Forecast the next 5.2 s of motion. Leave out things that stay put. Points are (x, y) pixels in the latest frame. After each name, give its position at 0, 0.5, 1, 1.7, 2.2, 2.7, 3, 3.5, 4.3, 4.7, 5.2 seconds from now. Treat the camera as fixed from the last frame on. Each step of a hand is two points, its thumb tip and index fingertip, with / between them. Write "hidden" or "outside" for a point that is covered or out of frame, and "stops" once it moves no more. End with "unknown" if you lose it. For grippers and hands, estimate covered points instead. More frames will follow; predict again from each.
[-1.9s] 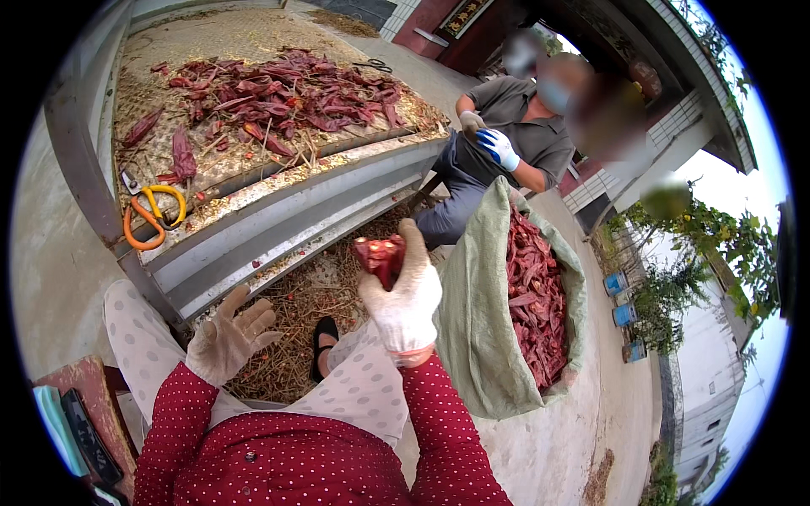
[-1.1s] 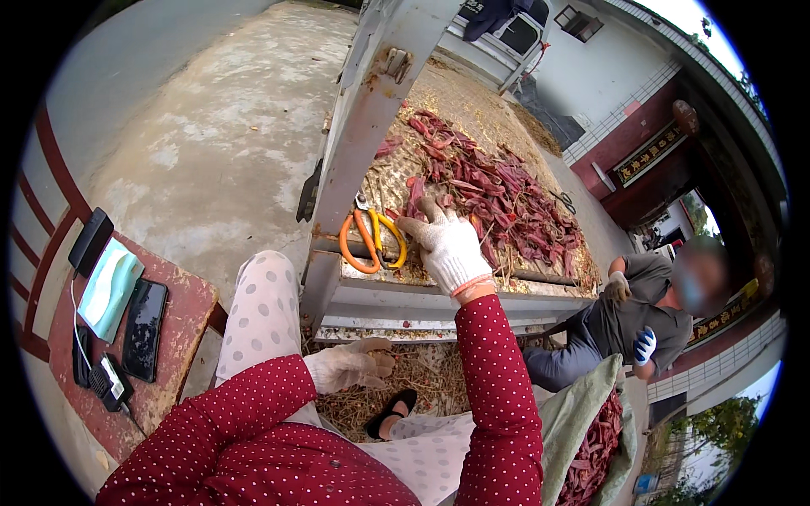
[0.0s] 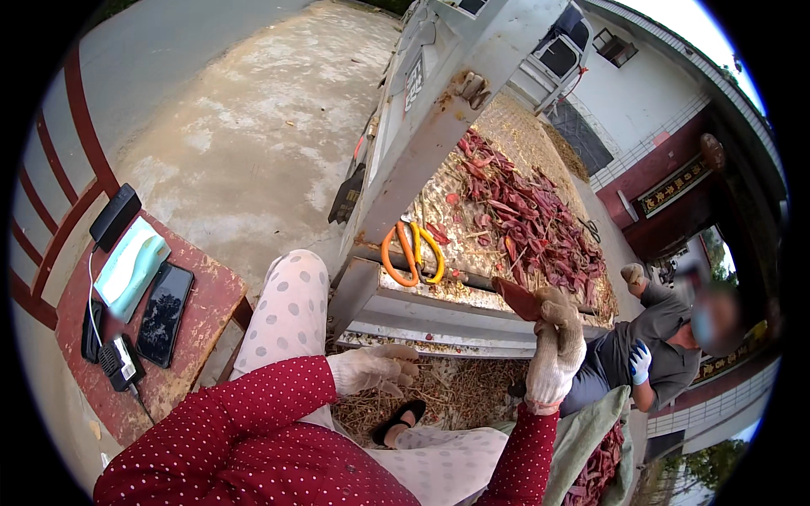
wide dried red chili pepper: (519, 300) (405, 377) (401, 364) (405, 371) (396, 364) (393, 354) (386, 358) (389, 343) hidden hidden hidden
small red chili piece: (437, 234) (437, 234) (437, 234) (437, 234) (437, 234) (457, 236) (441, 341) hidden hidden hidden hidden
long dried red chili pepper: (436, 165) (436, 165) (436, 165) (436, 165) (436, 165) (436, 165) (436, 165) (436, 165) (436, 165) (436, 165) (465, 188)
left hand: (396, 368)/(413, 358) (401, 388)/(419, 372) (399, 374)/(401, 369) (394, 380)/(389, 367) (395, 378)/(398, 374) (396, 370)/(403, 366) (393, 347)/(407, 340) (393, 350)/(403, 337) (405, 388)/(419, 368) (399, 388)/(410, 370) (394, 391)/(405, 379)
right hand: (545, 322)/(545, 310) (419, 372)/(405, 356) (404, 365)/(407, 354) (421, 356)/(413, 360) (485, 289)/(484, 281) (464, 243)/(464, 245) (449, 350)/(447, 342) (374, 366)/(398, 342) (624, 448)/(640, 447) (487, 230)/(486, 210) (420, 169)/(418, 163)

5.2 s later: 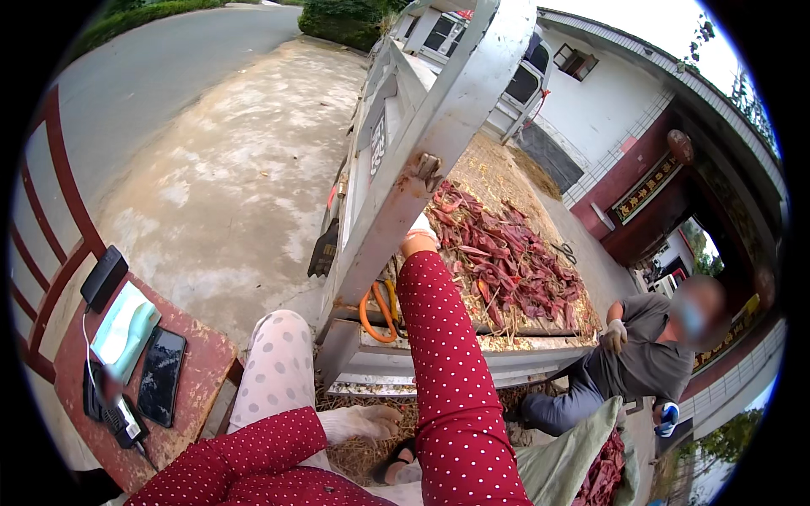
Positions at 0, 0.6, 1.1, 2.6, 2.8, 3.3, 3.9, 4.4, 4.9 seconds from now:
long dried red chili pepper: (431, 241) (469, 269) (417, 417) (393, 409) (393, 409) (391, 408) (395, 419) (382, 405) (381, 401)
left hand: (386, 433)/(396, 421) (390, 432)/(400, 418) (383, 397)/(403, 401) (391, 416)/(392, 401) (394, 416)/(391, 403) (389, 415)/(383, 408) (393, 422)/(390, 413) (387, 418)/(388, 411) (385, 415)/(389, 412)
right hand: (388, 218)/(386, 211) (491, 278)/(485, 265) (466, 407)/(452, 400) (404, 406)/(400, 397) (405, 405)/(399, 399) (403, 399)/(391, 398) (424, 384)/(420, 379) (501, 319)/(506, 313) (487, 319)/(494, 315)

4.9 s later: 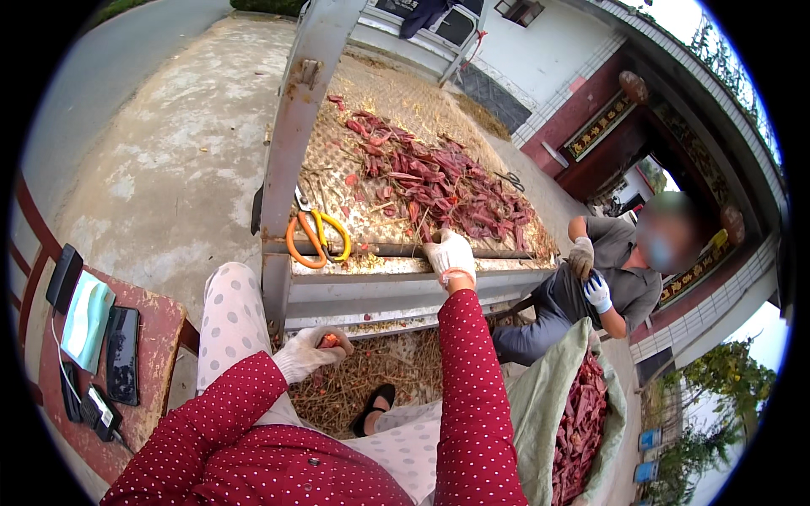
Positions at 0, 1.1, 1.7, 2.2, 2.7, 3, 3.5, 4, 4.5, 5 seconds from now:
long dried red chili pepper: (329, 340) (320, 358) (324, 348) (321, 351) (321, 356) (320, 324) (319, 344) (314, 356) (313, 356) (319, 360)
slim dried red chili pepper: (427, 233) (383, 268) (341, 318) (325, 318) (326, 320) (322, 324) (329, 321) (317, 328) (308, 318) (308, 318)
short dried red chili pepper: hidden (379, 221) (379, 221) (379, 221) (379, 221) (379, 221) (379, 221) (382, 221) (360, 291) (330, 334)
left hand: (338, 356)/(342, 353) (330, 329)/(342, 324) (332, 317)/(342, 307) (340, 331)/(345, 317) (342, 334)/(344, 315) (340, 336)/(341, 318) (336, 336)/(337, 324) (333, 351)/(330, 337) (330, 331)/(328, 327) (328, 332)/(326, 324)
right hand: (426, 244)/(435, 240) (381, 286)/(392, 288) (340, 338)/(351, 338) (347, 317)/(341, 309) (349, 319)/(343, 313) (344, 320)/(338, 317) (374, 319)/(368, 311) (398, 224)/(388, 208) (369, 306)/(372, 291) (350, 344)/(354, 332)

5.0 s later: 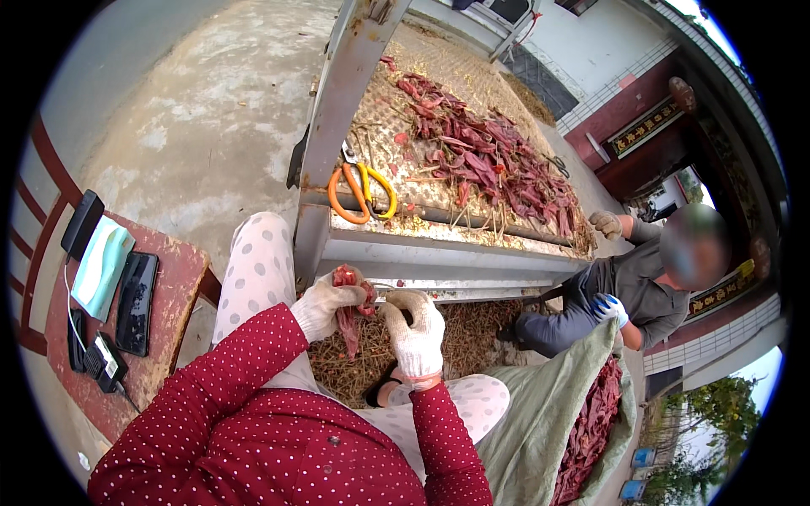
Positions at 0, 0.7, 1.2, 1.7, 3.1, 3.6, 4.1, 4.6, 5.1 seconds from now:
long dried red chili pepper: (347, 323) (346, 335) stops
short dried red chili pepper: (366, 297) (362, 315) (362, 305) (367, 302) hidden hidden hidden hidden hidden
left hand: (360, 295)/(360, 286) (363, 304)/(374, 290) (365, 312)/(372, 297) (362, 318)/(367, 301) (362, 304)/(362, 287) (364, 308)/(368, 287) (366, 315)/(377, 297) (366, 318)/(372, 308) (365, 311)/(371, 300)
right hand: (383, 310)/(389, 298) (370, 296)/(367, 284) (380, 288)/(371, 294) (429, 296)/(428, 287) (372, 313)/(377, 314) (381, 301)/(382, 284) (379, 308)/(375, 288) (385, 303)/(377, 304) (411, 303)/(411, 290)

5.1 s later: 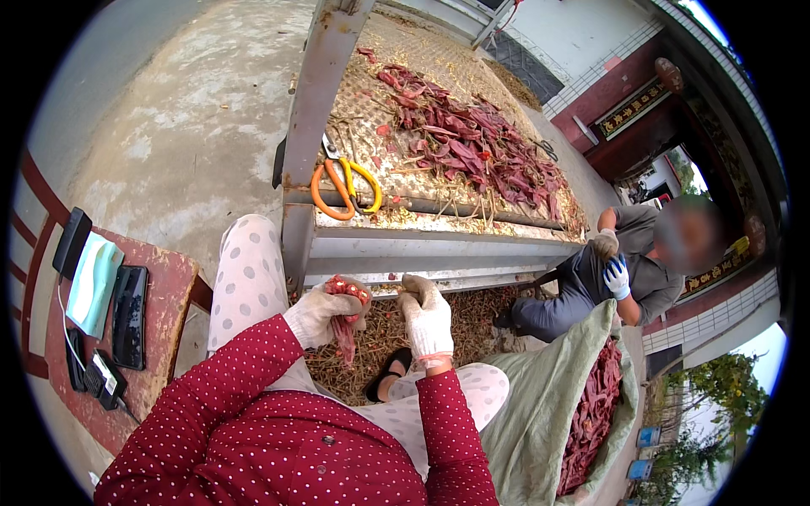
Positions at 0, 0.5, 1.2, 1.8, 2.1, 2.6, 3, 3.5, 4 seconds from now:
handful of dried red chili peppers: (347, 293) (343, 290) (344, 289) (352, 296) (502, 325) hidden hidden hidden hidden
left hand: (357, 308)/(362, 296) (358, 306)/(362, 292) (349, 294)/(353, 286) (337, 299)/(369, 280) (346, 299)/(392, 296) (357, 298)/(385, 295) (361, 314)/(378, 305) (365, 318)/(378, 311) (368, 320)/(380, 313)
right hand: (402, 296)/(402, 283) (365, 303)/(364, 290) (334, 321)/(367, 276) (350, 317)/(365, 275) (503, 345)/(529, 312) (591, 304)/(600, 294) (435, 169)/(444, 166) (453, 175)/(447, 172) (488, 202)/(482, 194)

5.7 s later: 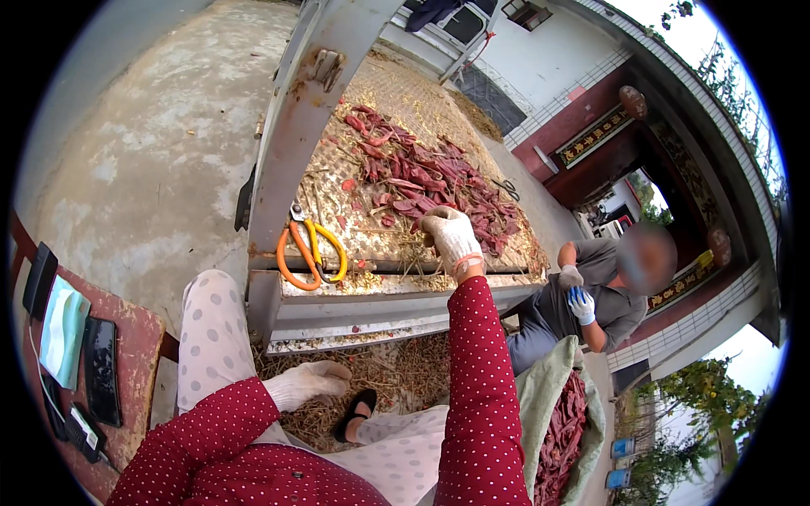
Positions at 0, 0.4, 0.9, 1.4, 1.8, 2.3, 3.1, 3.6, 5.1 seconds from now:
red chili scrap with stem: hidden hidden (409, 220) (355, 342) (349, 378) (345, 366) (338, 359) (337, 365) hidden
left hand: (342, 388)/(346, 379) (343, 391)/(346, 380) (344, 392)/(346, 382) (335, 369)/(345, 365) (342, 387)/(346, 387) (342, 368)/(346, 379) (332, 361)/(338, 372) (342, 373)/(342, 378) (334, 389)/(335, 382)
right hand: (419, 219)/(418, 222) (398, 219)/(398, 205) (405, 215)/(401, 213) (362, 335)/(357, 336) (363, 378)/(356, 374) (603, 412)/(605, 409) (348, 368)/(343, 359) (348, 366)/(346, 359) (312, 257)/(331, 256)

